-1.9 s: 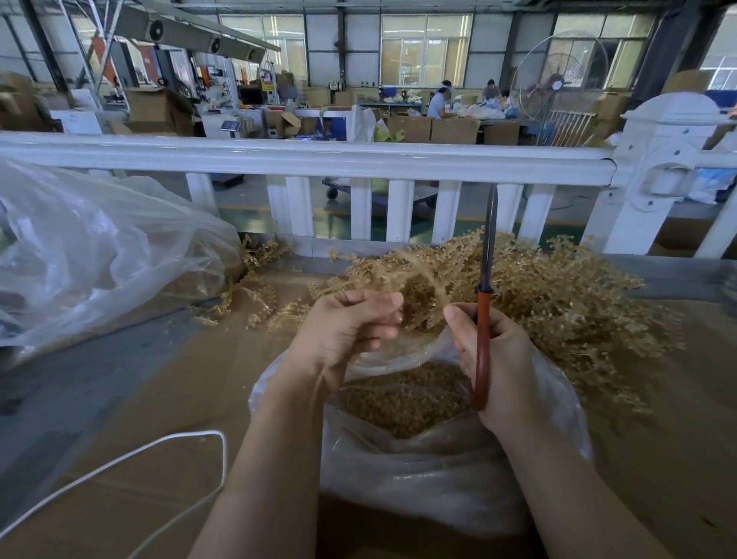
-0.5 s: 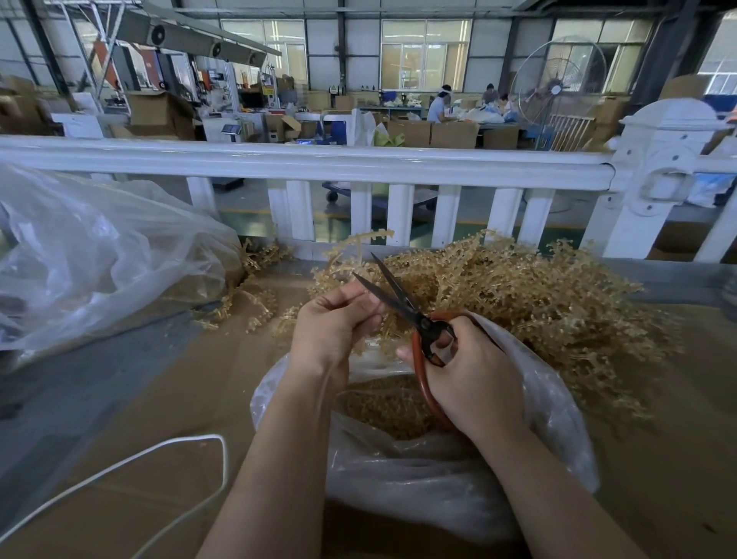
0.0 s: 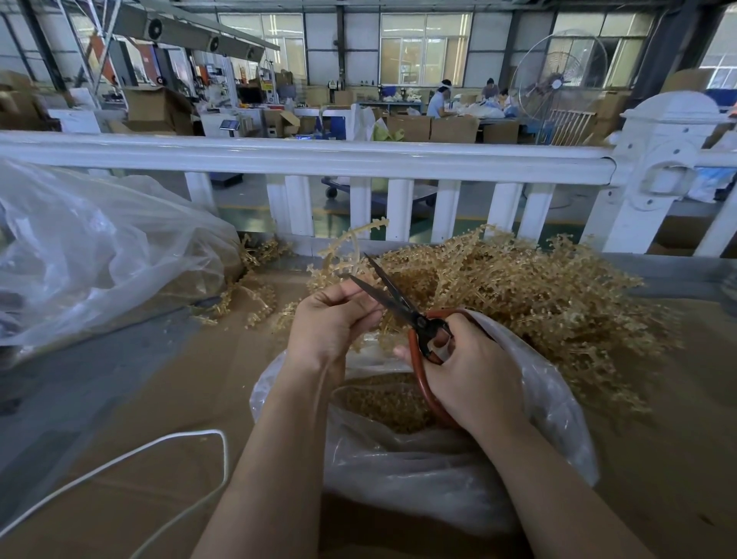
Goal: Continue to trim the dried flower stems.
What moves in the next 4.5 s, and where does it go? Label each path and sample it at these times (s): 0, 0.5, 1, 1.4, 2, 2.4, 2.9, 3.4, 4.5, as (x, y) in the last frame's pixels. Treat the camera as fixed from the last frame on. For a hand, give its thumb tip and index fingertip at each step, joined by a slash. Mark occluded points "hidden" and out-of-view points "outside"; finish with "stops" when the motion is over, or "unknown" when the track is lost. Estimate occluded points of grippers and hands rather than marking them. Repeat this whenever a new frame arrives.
golden dried flower sprig: (347, 256) (347, 255) (348, 253) (349, 254) (355, 256) (355, 253) (356, 253) (349, 255) (370, 262)
left hand: (377, 303)/(384, 294) (380, 301)/(387, 292) (376, 300)/(379, 291) (377, 299)/(379, 289) (386, 304)/(390, 295) (383, 307)/(388, 298) (377, 293)/(388, 291) (369, 286)/(377, 290) (376, 290)/(388, 293)

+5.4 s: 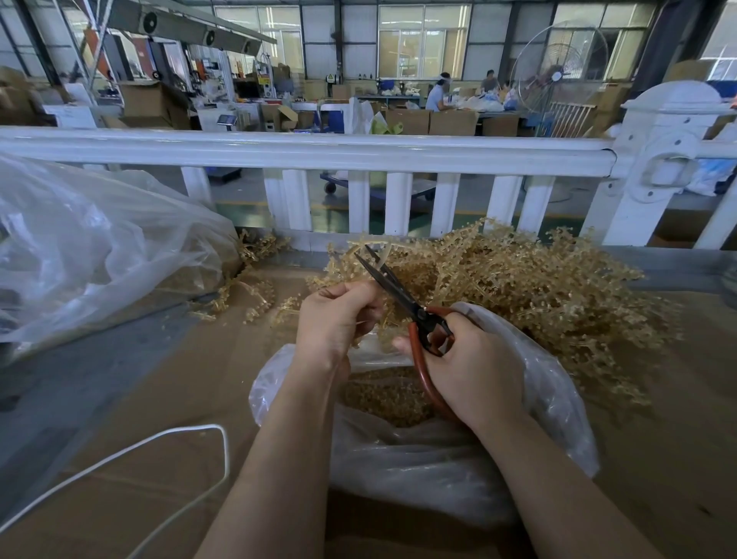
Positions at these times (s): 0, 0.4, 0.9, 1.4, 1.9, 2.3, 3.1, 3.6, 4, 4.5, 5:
golden dried flower sprig: (373, 265) (372, 266) (371, 267) (362, 272) (349, 271) (330, 269) (366, 286) stops
left hand: (381, 292)/(382, 300) (383, 293)/(386, 301) (380, 291)/(380, 302) (375, 285)/(369, 296) (361, 281)/(358, 290) (350, 281)/(341, 292) (387, 297)/(383, 293) (380, 296)/(372, 290) (380, 292)/(374, 285) stops

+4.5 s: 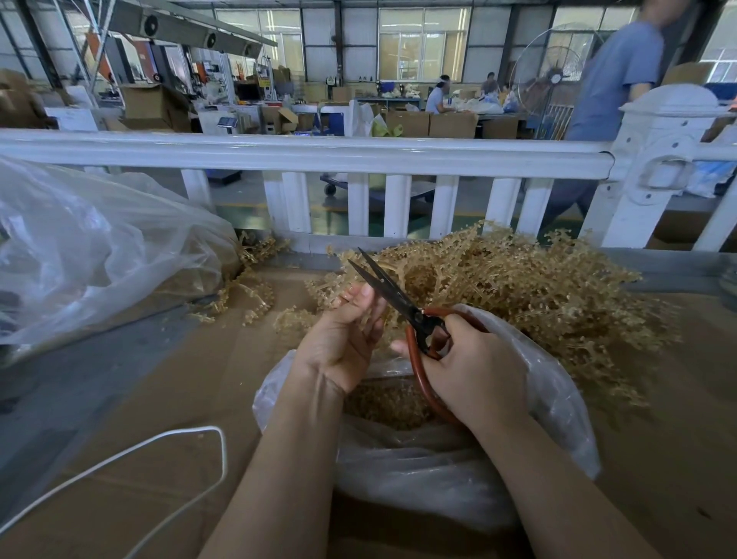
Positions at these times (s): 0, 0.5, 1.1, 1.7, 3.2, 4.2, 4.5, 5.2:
red-handled scissors: (418, 318) (418, 317) (445, 298) (470, 290) (421, 316) stops
golden dried flower sprig: (367, 288) (367, 287) (387, 294) (411, 306) (376, 297) (375, 299) stops
left hand: (376, 290)/(370, 287) (376, 290)/(367, 286) (407, 311)/(397, 301) (374, 272)/(411, 303) (377, 289)/(388, 295) (381, 292)/(393, 290) (382, 288)/(394, 284) (385, 296)/(384, 294)
right hand: (395, 338)/(440, 351) (394, 339)/(438, 349) (419, 317)/(431, 342) (437, 307)/(440, 328) (405, 332)/(430, 334) (401, 338)/(442, 340) stops

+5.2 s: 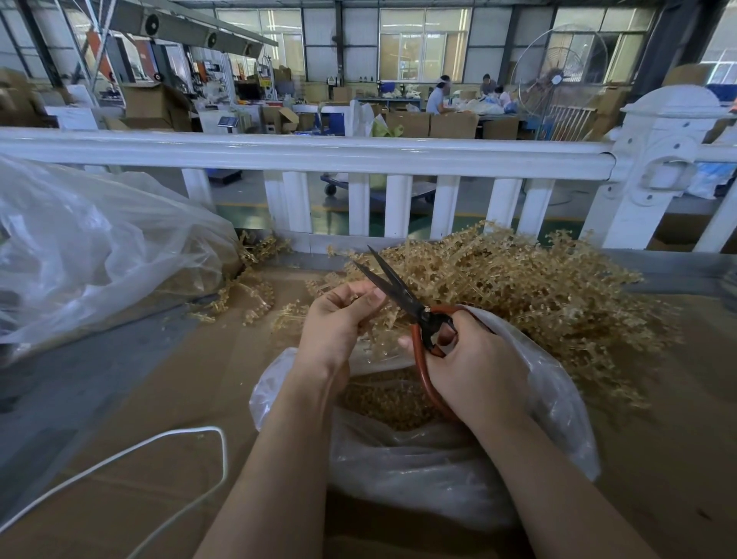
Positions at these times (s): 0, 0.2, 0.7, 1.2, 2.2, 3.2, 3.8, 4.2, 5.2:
red-handled scissors: (424, 316) (422, 316) (421, 318) (423, 318) (431, 314) (422, 318) (417, 320) (416, 320) (442, 299)
golden dried flower sprig: (378, 303) (376, 303) (373, 289) (378, 291) (376, 295) (366, 273) (359, 270) (361, 271) (393, 299)
left hand: (384, 297)/(383, 295) (381, 297)/(380, 294) (379, 300)/(384, 297) (381, 295)/(383, 290) (376, 295)/(376, 289) (376, 290)/(384, 288) (370, 289)/(377, 286) (369, 287)/(378, 283) (388, 290)/(386, 290)
right hand: (402, 336)/(439, 340) (400, 337)/(437, 338) (400, 337)/(441, 343) (401, 337)/(440, 346) (412, 327)/(443, 340) (403, 335)/(438, 344) (398, 339)/(445, 358) (401, 339)/(444, 358) (415, 315)/(430, 350)

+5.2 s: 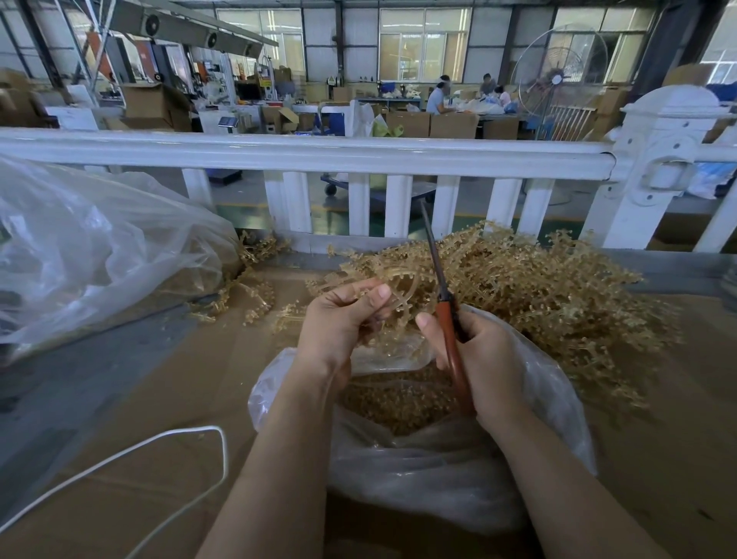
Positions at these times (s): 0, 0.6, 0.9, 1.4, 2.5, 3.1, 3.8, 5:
red-handled scissors: (444, 299) (474, 288) (471, 288) (418, 316) (421, 317) (421, 316) (421, 316) (438, 303)
golden dried flower sprig: (396, 299) (425, 305) (414, 294) (378, 287) (385, 286) (386, 286) (387, 288) (407, 303)
left hand: (391, 289)/(389, 290) (434, 323)/(423, 331) (414, 308)/(409, 316) (371, 284)/(373, 285) (382, 290)/(390, 292) (381, 288)/(389, 291) (382, 294)/(391, 294) (419, 336)/(417, 322)
right hand: (418, 315)/(433, 350) (443, 307)/(447, 334) (439, 301)/(449, 336) (387, 351)/(422, 332) (389, 346)/(435, 339) (392, 343)/(441, 347) (393, 343)/(436, 340) (419, 325)/(427, 342)

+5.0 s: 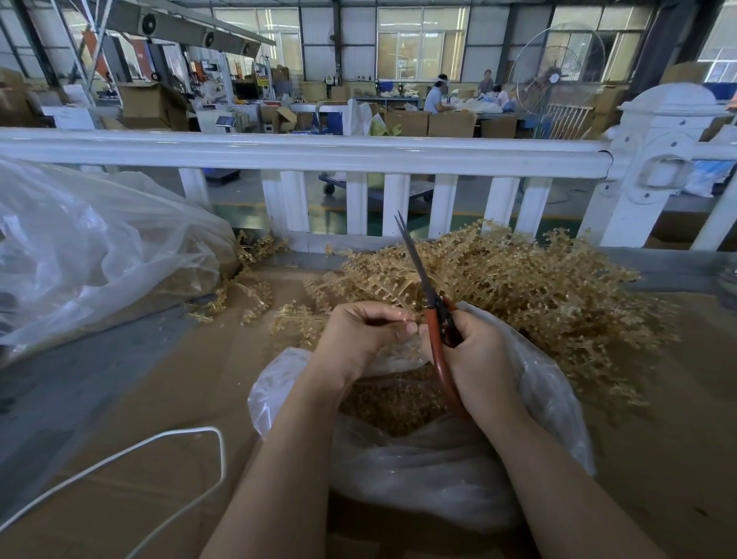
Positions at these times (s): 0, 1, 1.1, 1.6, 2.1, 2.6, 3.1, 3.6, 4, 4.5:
red-handled scissors: (434, 302) (419, 313) (419, 313) (419, 315) (419, 316) (422, 312) (423, 312) (422, 312) (425, 312) (427, 309)
golden dried flower sprig: (403, 302) (383, 282) (384, 279) (386, 279) (385, 279) (388, 278) (392, 279) (392, 277) (400, 308) (385, 302)
left hand: (416, 335)/(414, 322) (368, 283)/(385, 291) (369, 283)/(384, 292) (368, 283)/(384, 289) (370, 281)/(382, 288) (380, 288)/(390, 288) (383, 290)/(392, 287) (385, 287)/(391, 289) (406, 316)/(408, 313) (385, 289)/(383, 302)
right hand: (415, 324)/(424, 341) (387, 347)/(432, 331) (386, 349)/(431, 332) (391, 346)/(435, 342) (392, 345)/(437, 346) (393, 341)/(433, 330) (394, 341)/(436, 337) (395, 336)/(441, 342) (415, 328)/(425, 339) (399, 331)/(421, 323)

